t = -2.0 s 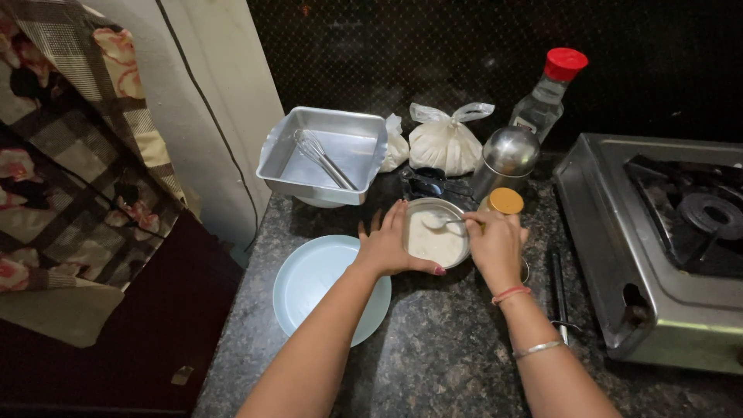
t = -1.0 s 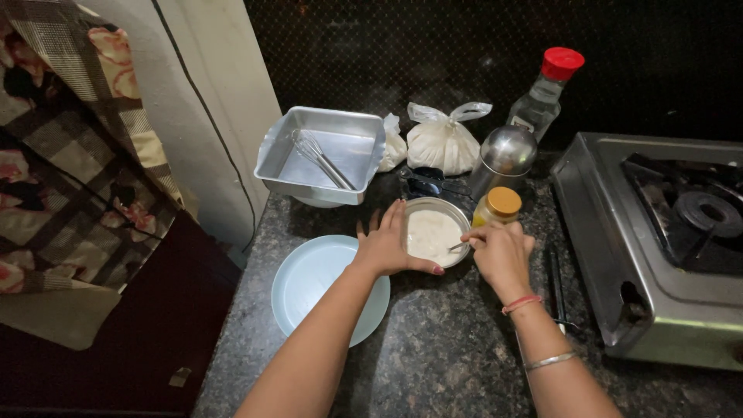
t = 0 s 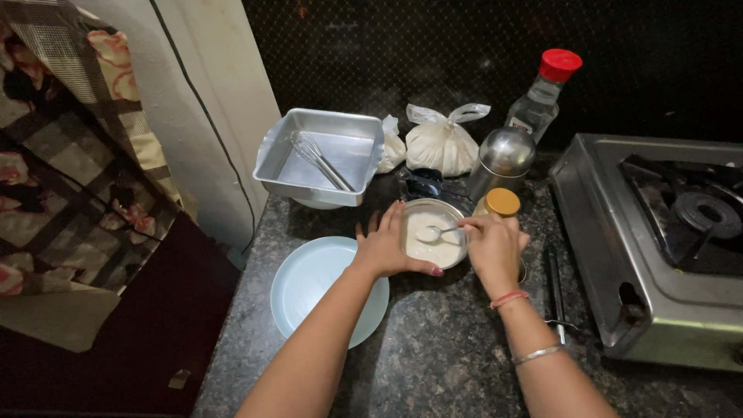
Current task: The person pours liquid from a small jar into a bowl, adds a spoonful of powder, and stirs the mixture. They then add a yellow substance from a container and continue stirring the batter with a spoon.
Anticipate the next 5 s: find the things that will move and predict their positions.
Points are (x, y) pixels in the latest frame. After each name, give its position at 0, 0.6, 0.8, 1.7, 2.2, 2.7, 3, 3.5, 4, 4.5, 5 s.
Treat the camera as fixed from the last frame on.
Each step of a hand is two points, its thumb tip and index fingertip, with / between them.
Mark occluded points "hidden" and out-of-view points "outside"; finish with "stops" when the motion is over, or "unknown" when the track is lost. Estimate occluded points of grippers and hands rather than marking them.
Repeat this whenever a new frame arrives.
small metal spoon: (447, 230) (459, 233) (447, 225) (436, 235) (450, 234) (463, 245) (448, 231) (443, 231) (453, 245) (452, 226) (442, 250)
right hand: (465, 227)/(462, 225) (467, 228)/(463, 228) (465, 222)/(461, 222) (452, 233)/(447, 232) (466, 230)/(460, 230) (474, 241)/(469, 240) (461, 230)/(460, 227) (454, 229)/(452, 228) (470, 240)/(464, 236) (463, 225)/(462, 223) (462, 245)/(457, 241)

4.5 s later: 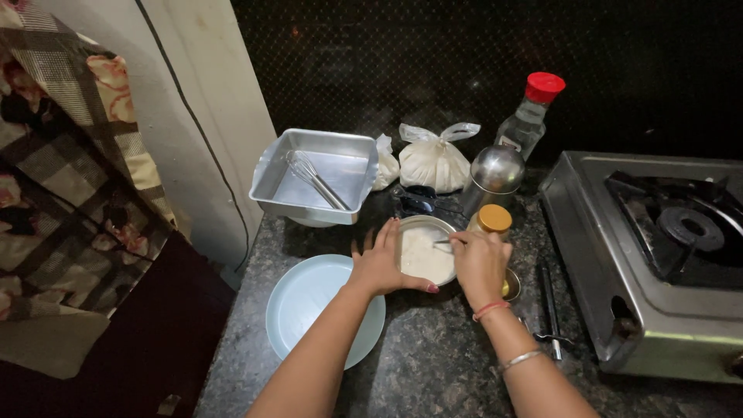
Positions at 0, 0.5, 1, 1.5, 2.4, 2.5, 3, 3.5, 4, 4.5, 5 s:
small metal spoon: (445, 242) (436, 266) (450, 246) (446, 235) (454, 233) (453, 233) (443, 247) (452, 235) (443, 233) (460, 247) (448, 260)
right hand: (455, 241)/(455, 239) (455, 260)/(450, 256) (462, 243)/(462, 240) (453, 240)/(450, 231) (461, 243)/(458, 232) (462, 245)/(459, 234) (457, 257)/(453, 246) (463, 239)/(461, 234) (454, 241)/(452, 236) (468, 245)/(467, 244) (460, 255)/(456, 253)

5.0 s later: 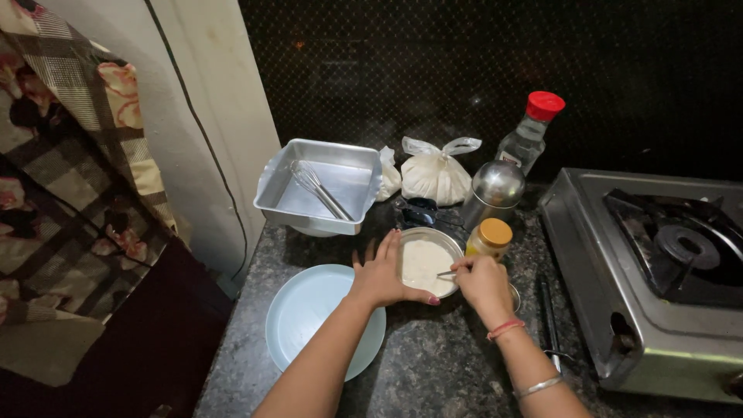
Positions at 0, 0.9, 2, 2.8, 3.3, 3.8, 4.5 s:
small metal spoon: (448, 273) (437, 269) (450, 262) (436, 257) (435, 270) (434, 254) (448, 262)
right hand: (460, 268)/(456, 266) (446, 260)/(448, 259) (467, 256)/(464, 253) (457, 251)/(450, 250) (448, 265)/(442, 263) (452, 248)/(449, 250) (464, 253)/(466, 249)

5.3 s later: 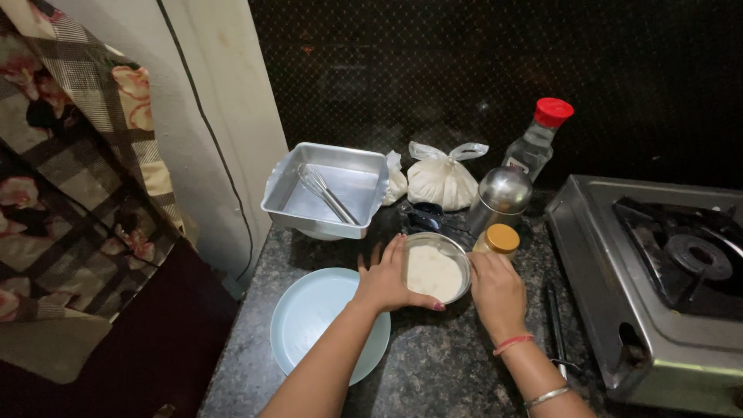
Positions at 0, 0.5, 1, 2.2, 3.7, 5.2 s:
small metal spoon: (467, 258) (452, 254) (449, 258) (450, 266) (447, 271) (441, 275)
right hand: (471, 265)/(471, 259) (465, 269)/(459, 256) (468, 257)/(468, 253) (470, 259)/(466, 259) (458, 265)/(454, 266) (452, 270)/(447, 270)

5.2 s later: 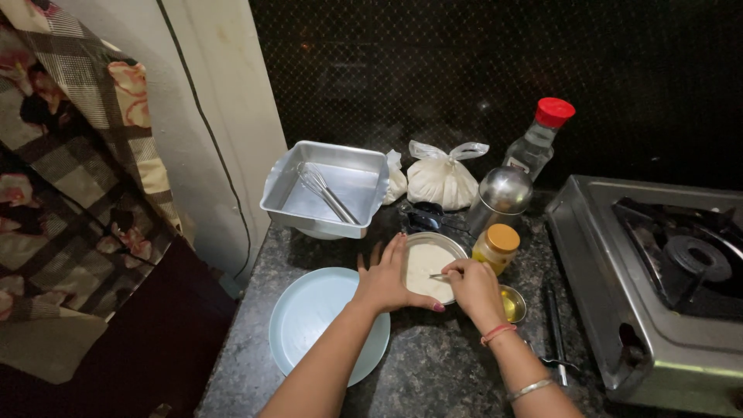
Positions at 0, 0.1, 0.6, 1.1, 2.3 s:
small metal spoon: (440, 275) (442, 276) (444, 261) (452, 264) (440, 279)
right hand: (452, 271)/(447, 271) (453, 271)/(448, 272) (461, 265)/(459, 258) (465, 264)/(461, 263) (452, 274)/(449, 274)

